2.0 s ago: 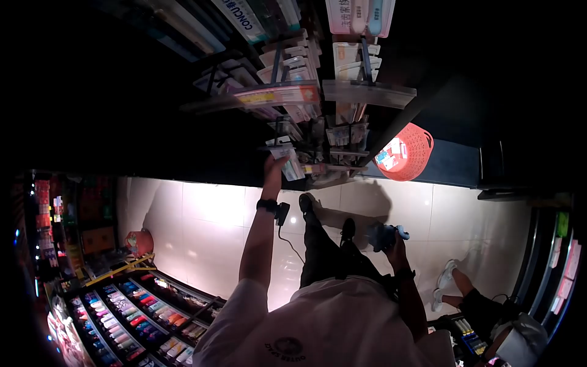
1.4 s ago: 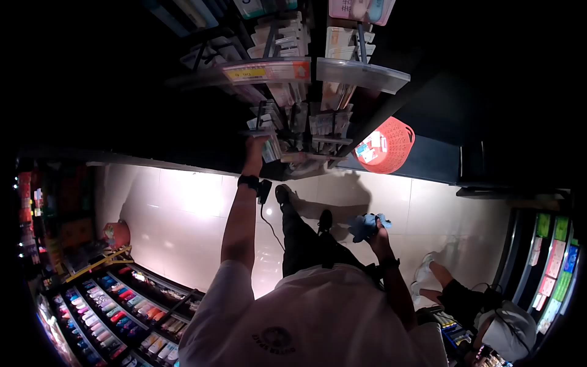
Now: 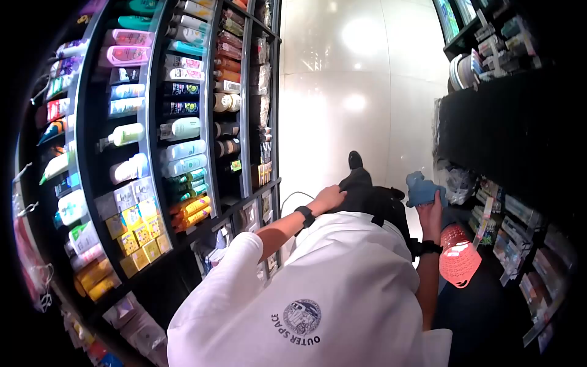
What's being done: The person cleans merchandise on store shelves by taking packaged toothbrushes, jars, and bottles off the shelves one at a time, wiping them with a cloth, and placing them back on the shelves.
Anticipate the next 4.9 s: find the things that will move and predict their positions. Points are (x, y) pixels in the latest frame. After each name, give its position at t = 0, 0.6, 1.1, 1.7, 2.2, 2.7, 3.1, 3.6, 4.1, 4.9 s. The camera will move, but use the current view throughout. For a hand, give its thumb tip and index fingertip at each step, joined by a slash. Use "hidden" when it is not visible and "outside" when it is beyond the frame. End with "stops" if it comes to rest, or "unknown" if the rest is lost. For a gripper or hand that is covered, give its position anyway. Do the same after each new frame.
blue cleaning cloth: (423, 190) (335, 107) (288, 93) (284, 95) (281, 87) (281, 83) (279, 100) (284, 90) stops
white jar with gold lid: (223, 103) (223, 103) (223, 103) (217, 102) (226, 100) (281, 95) (279, 104) (280, 103) (296, 103) (293, 101)
left hand: (347, 193)/(337, 195) (291, 197)/(291, 205) (232, 103)/(216, 114) (219, 98)/(215, 102) (235, 95)/(218, 107) (279, 95)/(273, 95) (276, 103)/(272, 103) (277, 103)/(272, 103) (291, 104)/(284, 101) (281, 105)/(290, 96)
right hand: (439, 189)/(426, 184) (340, 97)/(336, 109) (290, 82)/(287, 93) (285, 86)/(282, 95) (281, 78)/(277, 87) (281, 85)/(277, 81) (289, 103)/(277, 103) (283, 94)/(281, 91) (286, 94)/(284, 95) (284, 93)/(283, 96)

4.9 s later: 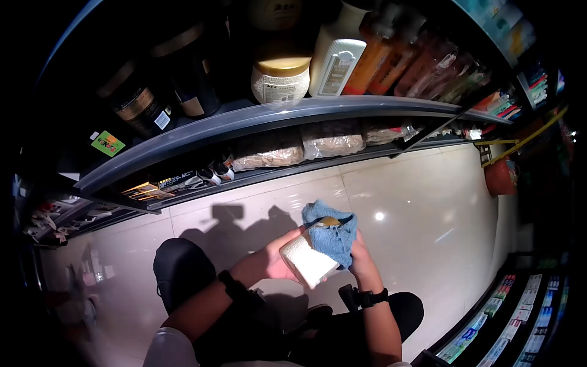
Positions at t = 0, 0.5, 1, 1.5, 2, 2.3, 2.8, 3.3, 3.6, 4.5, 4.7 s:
blue cleaning cloth: (333, 233) (340, 244) (341, 232) (337, 232) (310, 253) (338, 240) (315, 247) (319, 236) (306, 251) (306, 243) (297, 250)
white jar with gold lid: (312, 255) (300, 264) (308, 247) (309, 245) (297, 235) (301, 243) (301, 220) (299, 246) (302, 233) (307, 46) (301, 37)
left hand: (296, 227)/(325, 245) (299, 237)/(312, 241) (313, 243)/(312, 214) (310, 233)/(309, 210) (304, 234)/(284, 208) (291, 214)/(302, 212) (307, 227)/(286, 199) (306, 238)/(295, 212) (310, 236)/(299, 210) (354, 85)/(333, 1) (347, 47)/outside
right hand: (337, 237)/(323, 228) (338, 251)/(342, 231) (336, 248)/(330, 235) (328, 237)/(320, 224) (305, 255)/(307, 236) (328, 238)/(307, 230) (316, 250)/(324, 233) (323, 238)/(311, 229) (309, 252)/(323, 229) (300, 243)/(289, 231) (296, 252)/(283, 242)

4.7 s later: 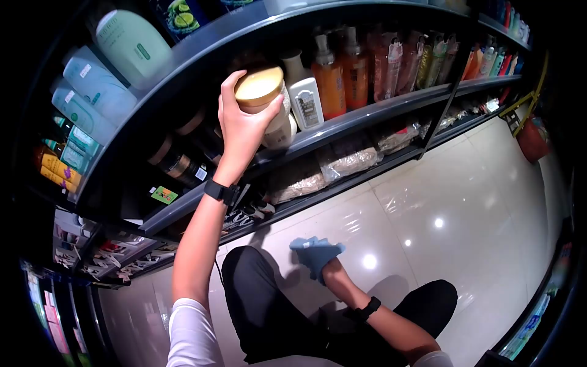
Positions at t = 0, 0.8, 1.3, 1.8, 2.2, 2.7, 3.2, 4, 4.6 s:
left hand: (281, 97)/(245, 71) (345, 285)/(362, 256) outside/(302, 348) (191, 330)/(170, 342) (275, 338)/(278, 364) (290, 320)/(301, 326) (181, 303)/(181, 317) (384, 69)/(366, 56) (407, 48)/(388, 56)
right hand: (314, 256)/(303, 249) (322, 248)/(316, 245) (317, 265)/(309, 262) (311, 264)/(303, 259) (311, 266)/(302, 263) (312, 270)/(304, 266) (312, 272)/(303, 266) (308, 267)/(299, 257) (309, 269)/(298, 261)

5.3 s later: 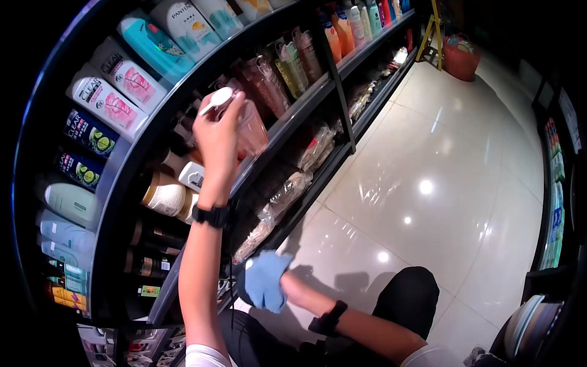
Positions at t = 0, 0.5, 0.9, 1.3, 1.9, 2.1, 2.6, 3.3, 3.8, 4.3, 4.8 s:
blue cleaning cloth: (266, 279) (287, 265) (287, 275) (278, 272) (284, 273) (284, 271) (290, 239) (292, 248) (291, 268) (290, 256) (289, 271)
clear pink pump bottle: (244, 125) (259, 276) (274, 279) (271, 273) (276, 270) (278, 272) (283, 273) (310, 287) (292, 278) (302, 289) (294, 280)
left hand: (240, 97)/(235, 96) (234, 241)/(242, 243) (245, 266)/(244, 257) (268, 275)/(264, 268) (275, 277)/(269, 270) (273, 275)/(273, 269) (264, 272)/(279, 267) (287, 278)/(310, 280) (280, 275)/(288, 272) (280, 281)/(299, 281) (282, 279)/(288, 276)
right hand: (270, 261)/(257, 262) (273, 267)/(265, 272) (275, 273)/(270, 279) (275, 277)/(272, 268) (273, 278)/(273, 268) (275, 273)/(275, 266) (282, 238)/(286, 223) (284, 244)/(287, 229) (279, 265)/(287, 246) (282, 249)/(281, 239) (272, 268)/(277, 252)

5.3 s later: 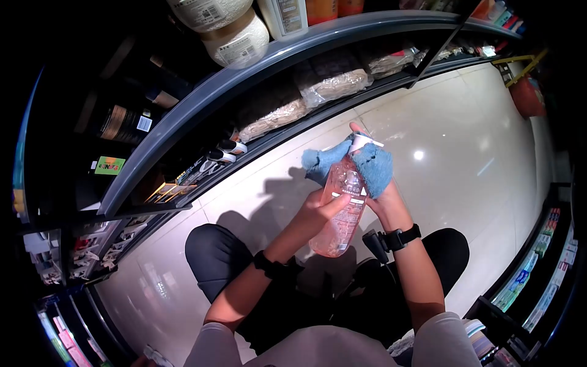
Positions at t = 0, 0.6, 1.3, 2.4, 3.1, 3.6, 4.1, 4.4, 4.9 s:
blue cleaning cloth: (362, 165) (365, 164) (371, 161) (363, 163) (384, 167) (381, 191) (355, 195) (334, 207) (367, 202)
clear pink pump bottle: (341, 202) (341, 211) (339, 181) (328, 187) (343, 191) (323, 226) (305, 236) (302, 237) (345, 125)
left hand: (346, 196)/(351, 193) (345, 206)/(352, 207) (343, 216)/(341, 199) (334, 209)/(341, 209) (326, 185)/(328, 183) (363, 134)/(350, 147) (358, 160)/(335, 171) (366, 180)/(349, 187) (458, 21)/(443, 19)
right hand: (356, 151)/(353, 126) (364, 155)/(360, 131) (370, 145)/(359, 143) (358, 152)/(352, 139) (378, 144)/(366, 144) (383, 164)/(346, 168) (337, 170)/(313, 168) (312, 188)/(298, 164) (368, 147)/(350, 145)

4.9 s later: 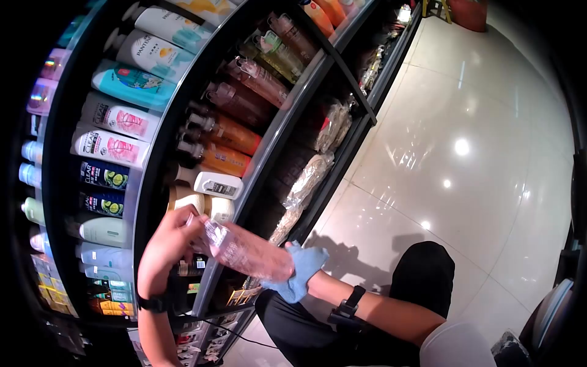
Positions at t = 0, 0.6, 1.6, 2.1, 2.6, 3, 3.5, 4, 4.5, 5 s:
blue cleaning cloth: (301, 272) (300, 281) (303, 243) (331, 210) (352, 179) (372, 123) (398, 87) (411, 56) (397, 57) (390, 67)
clear pink pump bottle: (246, 250) (243, 121) (251, 108) (250, 108) (244, 106) stops
left hand: (206, 216)/(201, 228) (221, 104)/(209, 109) (230, 82)/(220, 88) (228, 90)/(219, 81) (306, 183)/(289, 157) (377, 203)/(374, 185) (389, 171)/(384, 161) (389, 83)/(380, 77) (386, 71)/(373, 59) (385, 75)/(375, 56)
right hand: (285, 243)/(271, 249) (290, 258)/(275, 270) (305, 210)/(280, 221) (338, 180)/(316, 185) (377, 148)/(337, 146) (390, 103)/(371, 96) (404, 80)/(398, 67) (423, 55)/(412, 47) (403, 52)/(402, 50) (402, 60)/(383, 67)

